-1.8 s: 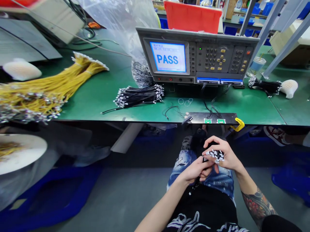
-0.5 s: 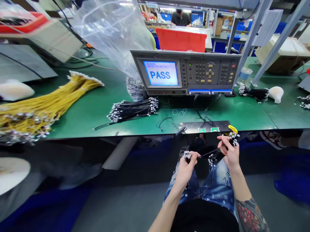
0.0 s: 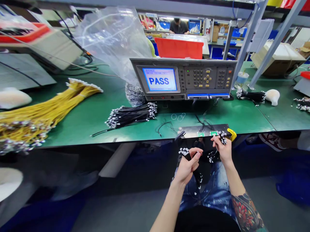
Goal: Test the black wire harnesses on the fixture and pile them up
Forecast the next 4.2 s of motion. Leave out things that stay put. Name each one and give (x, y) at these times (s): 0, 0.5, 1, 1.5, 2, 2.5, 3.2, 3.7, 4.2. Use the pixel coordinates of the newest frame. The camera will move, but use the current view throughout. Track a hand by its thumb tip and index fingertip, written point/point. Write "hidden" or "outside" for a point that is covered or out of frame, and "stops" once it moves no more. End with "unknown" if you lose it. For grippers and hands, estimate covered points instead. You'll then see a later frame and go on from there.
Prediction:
bundle of black wire harnesses: (191, 164) (195, 161) (194, 152) (194, 150) (194, 154) (197, 162) (187, 157) (192, 158) (192, 155)
bundle of black wire harnesses: (217, 147) (218, 146) (219, 144) (218, 145) (217, 148) (214, 154) (222, 148) (219, 147) hidden
left hand: (202, 153)/(201, 153) (205, 145)/(207, 149) (204, 137)/(206, 142) (204, 136)/(205, 140) (206, 142)/(206, 147) (216, 158)/(212, 161) (198, 147)/(199, 151) (202, 145)/(202, 149) (205, 143)/(205, 149)
right hand: (213, 136)/(212, 141) (213, 135)/(212, 139) (212, 135)/(210, 139) (213, 136)/(210, 139) (214, 137)/(211, 143) (203, 151)/(204, 151) (222, 134)/(221, 138) (214, 136)/(214, 138) unknown

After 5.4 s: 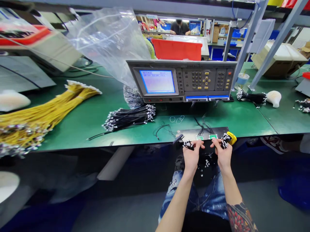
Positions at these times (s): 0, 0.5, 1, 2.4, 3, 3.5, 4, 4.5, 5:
bundle of black wire harnesses: (191, 151) (192, 159) (194, 164) (191, 160) (194, 158) (194, 156) stops
bundle of black wire harnesses: (220, 147) (220, 155) (218, 156) (219, 155) (219, 150) stops
left hand: (202, 139)/(202, 144) (208, 152)/(206, 145) (208, 153)/(211, 148) (206, 149)/(205, 152) (205, 144)/(206, 148) (205, 143)/(207, 146) (203, 141)/(205, 144) stops
right hand: (213, 138)/(212, 141) (215, 146)/(214, 152) (207, 150)/(209, 151) (214, 144)/(210, 145) (214, 139)/(212, 142) stops

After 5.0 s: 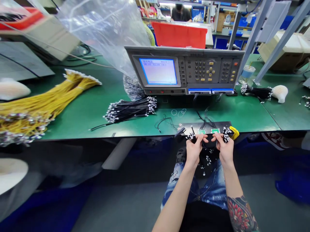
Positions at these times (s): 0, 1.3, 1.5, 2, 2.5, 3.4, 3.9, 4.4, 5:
bundle of black wire harnesses: (195, 148) (187, 159) (189, 159) (192, 150) (194, 148) (194, 152) (197, 156) (189, 152) (194, 152)
bundle of black wire harnesses: (221, 143) (222, 146) (220, 145) (221, 143) (221, 143) (222, 150) (222, 149) (222, 146) (221, 143)
left hand: (206, 132)/(207, 138) (198, 148)/(199, 146) (200, 147)/(201, 146) (205, 138)/(207, 142) (204, 133)/(206, 138) (211, 148)/(208, 152) (209, 146)/(211, 156) (200, 143)/(200, 140) (206, 140)/(208, 145)
right hand: (216, 132)/(213, 135) (219, 134)/(217, 137) (216, 134)/(214, 137) (215, 132)/(215, 135) (215, 133)/(214, 135) (219, 137)/(218, 142) (221, 136)/(220, 138) (217, 134)/(217, 136) (216, 132)/(215, 135)

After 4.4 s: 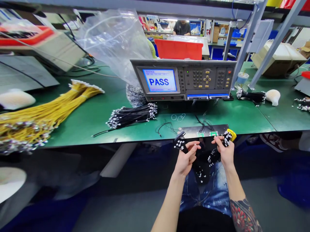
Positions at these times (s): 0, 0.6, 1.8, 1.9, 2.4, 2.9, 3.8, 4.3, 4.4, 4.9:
bundle of black wire harnesses: (188, 155) (193, 154) (193, 149) (193, 150) (191, 156) (194, 157) (182, 157) (192, 151) stops
left hand: (199, 145)/(198, 143) (205, 142)/(206, 147) (203, 135)/(204, 139) (203, 135)/(204, 139) (208, 148)/(207, 152) (206, 148)/(209, 160) (194, 146)/(194, 146) (204, 140)/(206, 145) (205, 138)/(206, 143) (203, 136)/(205, 141)
right hand: (215, 136)/(215, 138) (214, 134)/(213, 138) (213, 135)/(213, 138) (214, 135)/(213, 138) (218, 138)/(215, 143) (209, 142)/(208, 143) (214, 135)/(213, 139) stops

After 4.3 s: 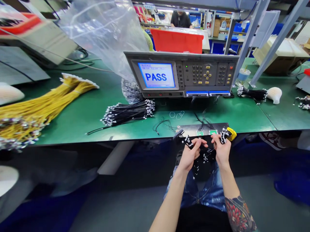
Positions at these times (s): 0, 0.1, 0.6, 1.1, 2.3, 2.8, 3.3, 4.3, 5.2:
bundle of black wire harnesses: (191, 151) (192, 151) (191, 148) (191, 150) (187, 155) (190, 151) (190, 149) (198, 160) (188, 160)
bundle of black wire harnesses: (218, 144) (218, 145) (219, 144) (217, 146) hidden (219, 144) (219, 144) (217, 154) (220, 149)
left hand: (203, 140)/(205, 144) (205, 138)/(206, 142) (202, 135)/(204, 140) (204, 138)/(204, 146) (197, 146)/(198, 144) (204, 139)/(205, 144) (202, 136)/(204, 140) (217, 159)/(211, 163) (201, 146)/(200, 154)

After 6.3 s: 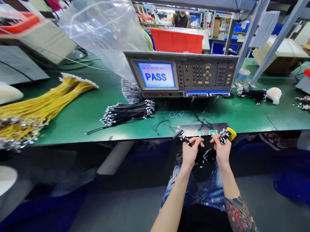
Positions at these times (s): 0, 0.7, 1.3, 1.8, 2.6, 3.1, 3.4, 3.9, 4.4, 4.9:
bundle of black wire harnesses: (190, 148) (190, 148) (190, 148) (198, 164) (194, 162) (185, 158) (185, 156) (191, 152) (190, 149) (191, 148)
bundle of black wire harnesses: (218, 144) (219, 144) (216, 147) (215, 153) (221, 152) (221, 149) (218, 146) (218, 145) stops
left hand: (202, 137)/(204, 141) (201, 137)/(203, 141) (204, 140)/(204, 146) (216, 159)/(214, 166) (207, 148)/(208, 158) (197, 145)/(199, 151) (196, 147)/(198, 146) (203, 139)/(204, 146) (202, 137)/(204, 142) (202, 135)/(203, 140)
right hand: (214, 134)/(212, 137) (213, 134)/(212, 137) (213, 135)/(211, 141) (204, 149)/(205, 149) (216, 140)/(213, 140) (223, 135)/(220, 136) (213, 135)/(211, 139) stops

